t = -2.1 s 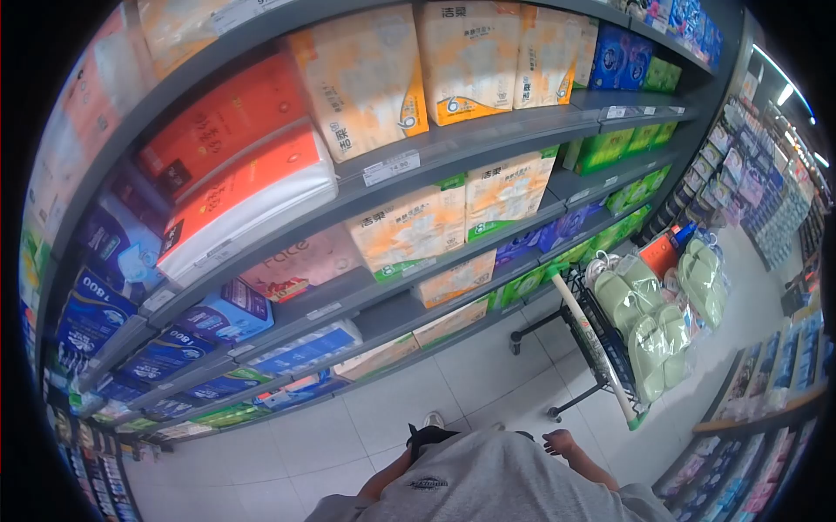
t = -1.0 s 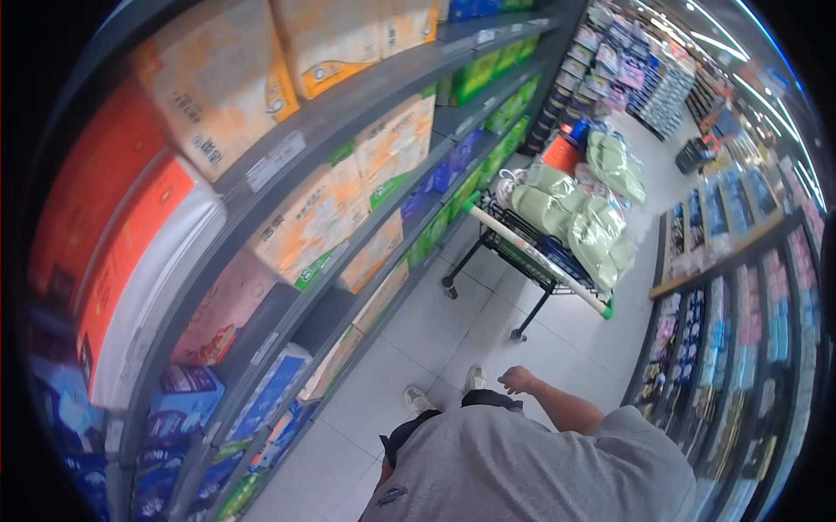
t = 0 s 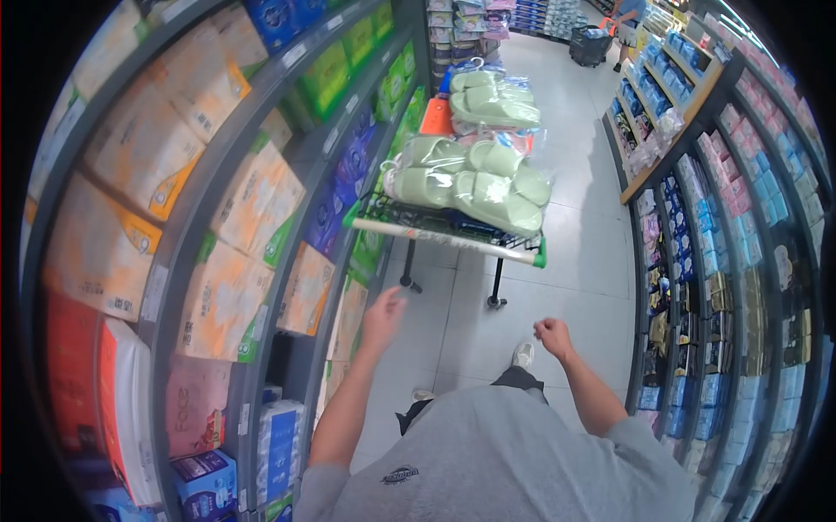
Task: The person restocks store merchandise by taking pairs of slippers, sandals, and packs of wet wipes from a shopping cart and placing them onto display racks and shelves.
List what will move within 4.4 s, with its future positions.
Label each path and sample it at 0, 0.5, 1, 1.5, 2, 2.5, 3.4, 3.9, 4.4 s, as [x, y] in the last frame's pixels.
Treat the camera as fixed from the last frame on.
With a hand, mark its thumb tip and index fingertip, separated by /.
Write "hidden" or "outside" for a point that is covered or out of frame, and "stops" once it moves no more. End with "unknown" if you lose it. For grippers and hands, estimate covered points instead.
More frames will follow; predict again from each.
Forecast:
bagged pair of pale green slippers: [494, 100] [494, 100] [494, 100] [492, 108] [538, 62] [576, 55] [547, 24] outside outside
left hand: [403, 302]/[397, 290] [577, 195]/[567, 188] [538, 125]/[534, 128] [523, 109]/[520, 115] [562, 67]/[549, 64] [581, 47]/[578, 48] [548, 15]/[545, 18] outside outside
right hand: [536, 325]/[537, 330] [644, 373]/[646, 376] [590, 167]/[588, 163] [525, 87]/[519, 90] [580, 60]/[572, 59] [598, 52]/[595, 54] [563, 14]/[561, 17] outside outside

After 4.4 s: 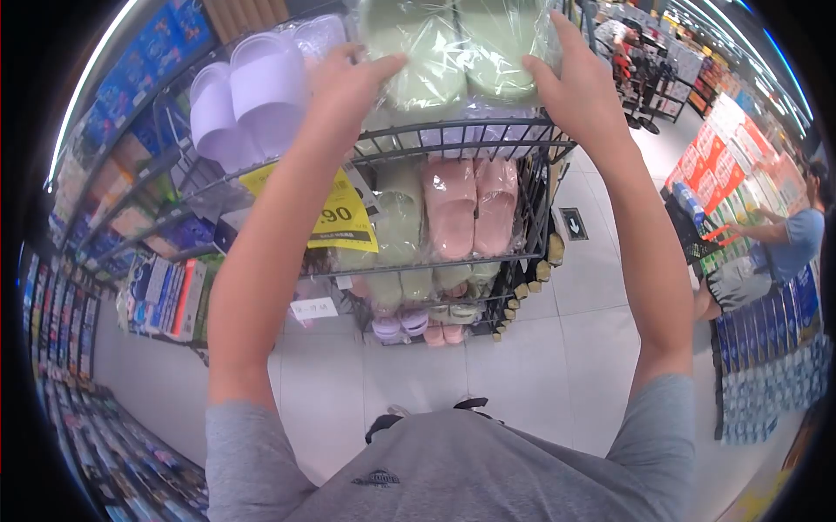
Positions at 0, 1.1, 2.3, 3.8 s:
bagged pair of pale green slippers: [457, 50] [456, 80] stops
left hand: [391, 48]/[382, 44] [294, 485]/[291, 478] [192, 461]/[197, 464] [112, 336]/[116, 331]
right hand: [530, 59]/[552, 21] [451, 456]/[458, 458] [229, 368]/[235, 361] [107, 335]/[110, 328]

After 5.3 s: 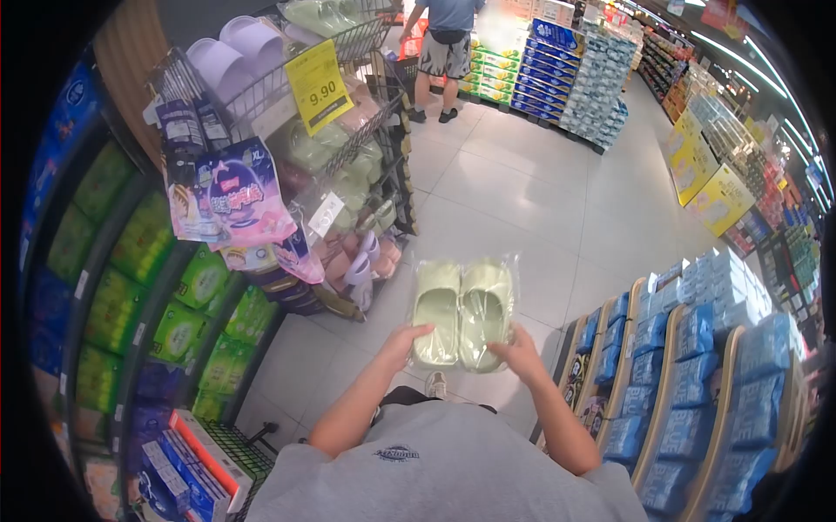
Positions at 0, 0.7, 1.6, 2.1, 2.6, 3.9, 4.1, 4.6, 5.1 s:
bagged pair of pale green slippers: [461, 313] [403, 140] [355, 97] [320, 145] [284, 164] hidden hidden hidden hidden
left hand: [431, 328]/[439, 326] [390, 149]/[383, 150] [360, 106]/[339, 114] [300, 156]/[286, 156] [286, 176]/[265, 181] [438, 490]/[439, 487] [416, 503]/[417, 498] outside outside
right hand: [489, 349]/[496, 331] [443, 142]/[440, 137] [378, 85]/[375, 84] [340, 110]/[335, 102] [313, 136]/[304, 135] [348, 376]/[350, 368] [349, 382]/[354, 376] outside outside

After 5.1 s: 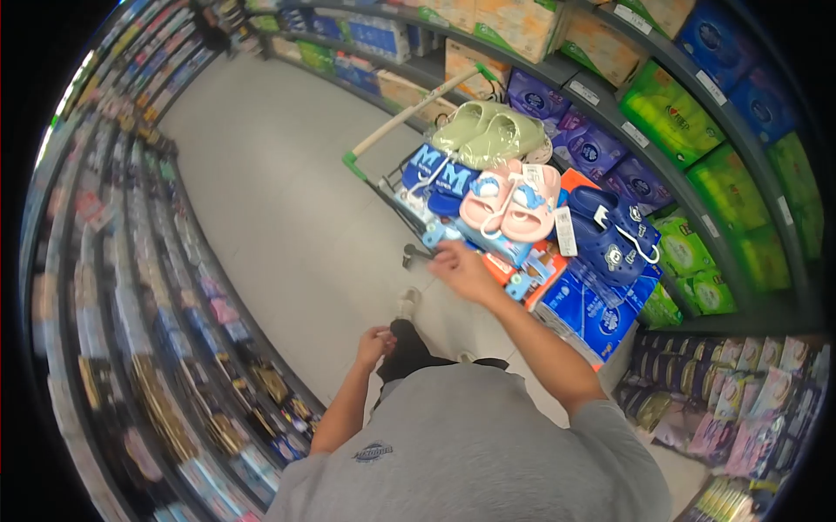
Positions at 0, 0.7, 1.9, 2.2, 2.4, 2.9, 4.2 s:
bagged pair of pale green slippers: [490, 136] [487, 135] [616, 403] [577, 507] outside outside hidden
left hand: [388, 333]/[388, 328] [438, 132]/[438, 132] [596, 416]/[609, 396] [576, 499]/[572, 494] [594, 519]/[588, 515] outside unknown
right hand: [430, 268]/[441, 248] [482, 143]/[512, 155] [583, 468]/[595, 452] outside outside outside unknown

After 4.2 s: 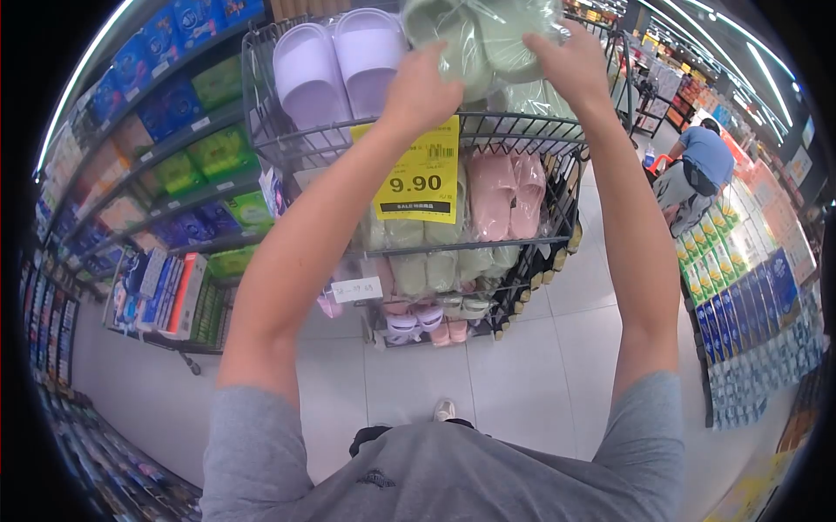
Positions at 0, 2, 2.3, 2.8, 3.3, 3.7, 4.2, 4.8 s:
shopping cart with green-tipped handle: [167, 303] [167, 303] [167, 303] [167, 303] [167, 303] [188, 313] [180, 312] [172, 303]
left hand: [452, 81]/[437, 42] [248, 489]/[254, 491] [195, 441]/[199, 438] [121, 351]/[123, 347] [107, 289]/[107, 285] [107, 314]/[107, 317] [102, 330]/[102, 329] [122, 460]/[125, 463]
right hand: [526, 36]/[547, 24] [288, 402]/[294, 404] [186, 376]/[191, 375] [128, 273]/[135, 275] [134, 267]/[138, 269] [108, 286]/[110, 282] [95, 323]/[98, 320] [105, 313]/[107, 318]

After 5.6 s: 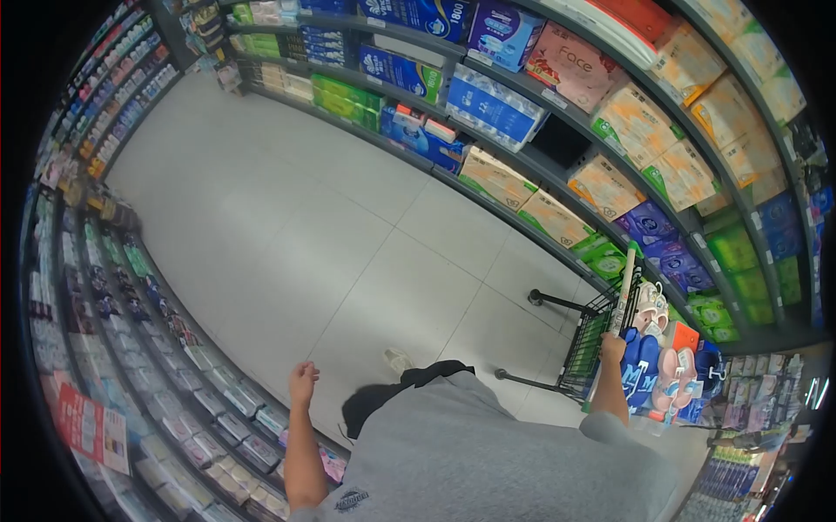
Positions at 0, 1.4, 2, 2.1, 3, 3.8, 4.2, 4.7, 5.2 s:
shopping cart with green-tipped handle: [634, 359] [486, 291] [382, 211] [368, 201] [288, 138] [249, 119] [245, 115] [234, 112] [234, 112]
navy children's clogs on white hanger: [708, 369] [708, 369] [708, 369] [708, 369] [708, 369] [245, 63] [221, 47] [164, 41] [113, 100]
left hand: [312, 365]/[314, 364] [201, 278]/[203, 283] [167, 200]/[170, 203] [166, 203]/[169, 207] [171, 109]/[175, 112] [166, 111]/[165, 109] [166, 107]/[163, 105] [160, 93]/[160, 88] [114, 118]/[116, 114]
right hand: [605, 336]/[606, 341] [365, 149]/[364, 156] [259, 111]/[259, 115] [252, 111]/[251, 114] [201, 90]/[206, 93] [253, 50]/[259, 55] [229, 31]/[231, 34] [166, 31]/[168, 31] [109, 86]/[111, 85]

